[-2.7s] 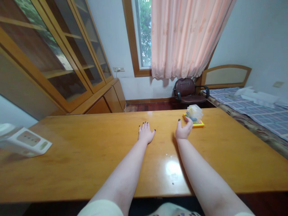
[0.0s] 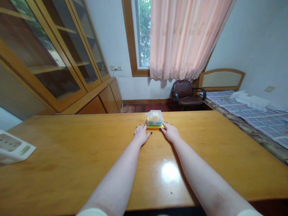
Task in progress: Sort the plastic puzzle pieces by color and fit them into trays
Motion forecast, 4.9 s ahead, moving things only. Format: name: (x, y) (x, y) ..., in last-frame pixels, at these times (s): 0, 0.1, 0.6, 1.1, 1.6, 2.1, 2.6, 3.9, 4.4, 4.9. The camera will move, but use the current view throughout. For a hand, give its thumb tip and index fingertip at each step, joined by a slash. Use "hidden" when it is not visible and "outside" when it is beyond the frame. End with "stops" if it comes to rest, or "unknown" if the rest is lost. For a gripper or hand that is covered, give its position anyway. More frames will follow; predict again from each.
small clear plastic case: (155, 113) (155, 113) (155, 113) (154, 130) (154, 133) (155, 136) (153, 133) (153, 130) (125, 124) (121, 126)
left hand: (150, 132)/(147, 123) (151, 132)/(146, 123) (148, 126)/(144, 120) (152, 132)/(152, 125) (153, 133)/(151, 129) (154, 132)/(151, 127) (153, 139)/(154, 127) (156, 134)/(153, 125) (125, 124)/(119, 119) (153, 131)/(144, 118)
right hand: (161, 129)/(161, 122) (160, 129)/(162, 121) (156, 117)/(157, 107) (159, 131)/(158, 123) (155, 135)/(151, 134) (157, 132)/(154, 132) (158, 133)/(155, 131) (156, 136)/(153, 127) (159, 132)/(160, 123) (157, 130)/(165, 118)

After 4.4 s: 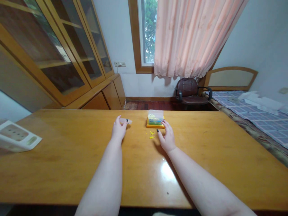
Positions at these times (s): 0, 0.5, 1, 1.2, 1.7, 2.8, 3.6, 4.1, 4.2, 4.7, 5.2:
clear case for pale yellow pieces: (156, 114) (156, 114) (155, 115) (152, 117) (140, 119) (152, 127) (154, 132) (152, 130) (152, 130) (151, 127) (151, 126)
pale yellow plastic puzzle pieces: (152, 116) (152, 116) (151, 117) (148, 119) (138, 120) (153, 134) (155, 137) (154, 135) stops
left hand: (126, 122)/(120, 116) (153, 129)/(145, 116) (152, 127)/(146, 116) (146, 123)/(142, 116) (138, 122)/(133, 117) (154, 129)/(149, 121) (154, 129)/(151, 123) (154, 134)/(155, 123) (154, 136)/(155, 122) (154, 133)/(151, 119) (155, 132)/(149, 118)
right hand: (159, 131)/(161, 122) (158, 129)/(166, 117) (157, 129)/(164, 118) (154, 133)/(159, 119) (146, 145)/(147, 128) (155, 134)/(153, 125) (160, 130)/(155, 127) (161, 130)/(158, 127) (162, 130)/(158, 127) (160, 129)/(157, 126) (154, 134)/(153, 126)

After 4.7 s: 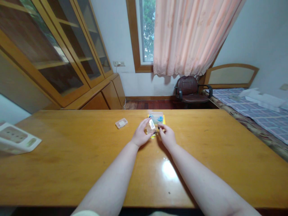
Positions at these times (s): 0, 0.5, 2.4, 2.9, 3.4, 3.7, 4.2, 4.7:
clear case for pale yellow pieces: (151, 126) (151, 126) (135, 124) stops
clear case for blue pieces: (157, 118) (157, 118) (154, 120) (150, 120) (151, 128) (153, 130) stops
blue plastic puzzle pieces: (158, 119) (158, 119) (154, 122) (151, 123) (152, 134) (155, 136) stops
left hand: (154, 132)/(151, 118) (155, 132)/(149, 117) (151, 127)/(147, 118) (149, 126)/(147, 117) (153, 127)/(151, 119) (156, 128)/(153, 121) stops
right hand: (160, 128)/(157, 125) (154, 133)/(153, 125) (160, 127)/(161, 120) (159, 129)/(156, 125) (153, 134)/(152, 124) (156, 132)/(153, 125) (157, 131)/(154, 127) (158, 131)/(155, 127)

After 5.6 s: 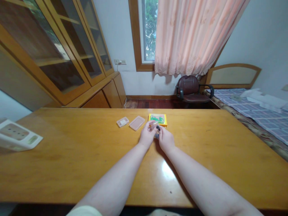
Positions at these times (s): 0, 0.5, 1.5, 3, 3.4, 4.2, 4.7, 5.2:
left hand: (157, 127)/(155, 121) (159, 128)/(155, 121) (157, 126)/(152, 122) (156, 126)/(152, 121) (149, 124)/(151, 122) (154, 126)/(151, 122) (153, 123)/(149, 117) (158, 132)/(156, 119)
right hand: (160, 130)/(156, 126) (162, 130)/(158, 126) (159, 132)/(155, 128) (159, 130)/(155, 128) (153, 134)/(153, 126) (161, 128)/(156, 127) (162, 127)/(159, 125) (165, 127)/(163, 124)

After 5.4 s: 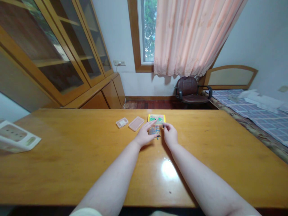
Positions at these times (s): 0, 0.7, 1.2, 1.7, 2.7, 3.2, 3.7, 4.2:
small clear plastic case: (122, 122) (122, 122) (122, 122) (116, 121) stops
clear case for pale yellow pieces: (136, 124) (136, 124) (135, 122) (125, 122) stops
clear case for blue pieces: (154, 130) (155, 128) (159, 128) (156, 126) (136, 123) (133, 124) stops
green plastic puzzle pieces: (157, 119) (157, 119) (157, 119) (157, 119) (157, 119) (156, 124) (155, 125) (151, 122)
left hand: (158, 135)/(157, 121) (157, 131)/(152, 119) (148, 125)/(147, 120) (141, 125)/(135, 119) (141, 126)/(136, 118) (154, 131)/(150, 120) (152, 128)/(150, 119) (150, 125)/(149, 115)
right hand: (164, 127)/(162, 125) (156, 133)/(155, 124) (157, 131)/(157, 125) (158, 131)/(156, 123) (159, 129)/(165, 119) (161, 127)/(165, 120) (158, 128)/(161, 119) (160, 129)/(158, 122)

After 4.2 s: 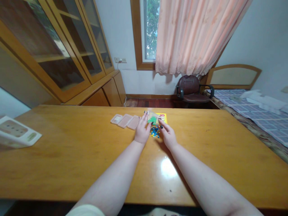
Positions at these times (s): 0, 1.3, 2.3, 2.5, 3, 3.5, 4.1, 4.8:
clear case for green pieces: (153, 119) (156, 129) (155, 125) (156, 127) (157, 127) (158, 128) (158, 127) (155, 124)
green plastic puzzle pieces: (153, 121) (157, 133) (155, 129) (155, 129) stops
left hand: (151, 123)/(150, 114) (158, 125)/(155, 121) (158, 129)/(154, 117) (158, 131)/(156, 117) (159, 133)/(160, 118) (159, 135)/(162, 120) (159, 134)/(161, 119) (155, 127)/(149, 115)
right hand: (161, 127)/(159, 121) (159, 130)/(154, 124) (163, 126)/(160, 124) (163, 126)/(160, 123) (164, 126)/(162, 122) (164, 126)/(162, 122) (163, 126)/(160, 121) (155, 133)/(156, 121)

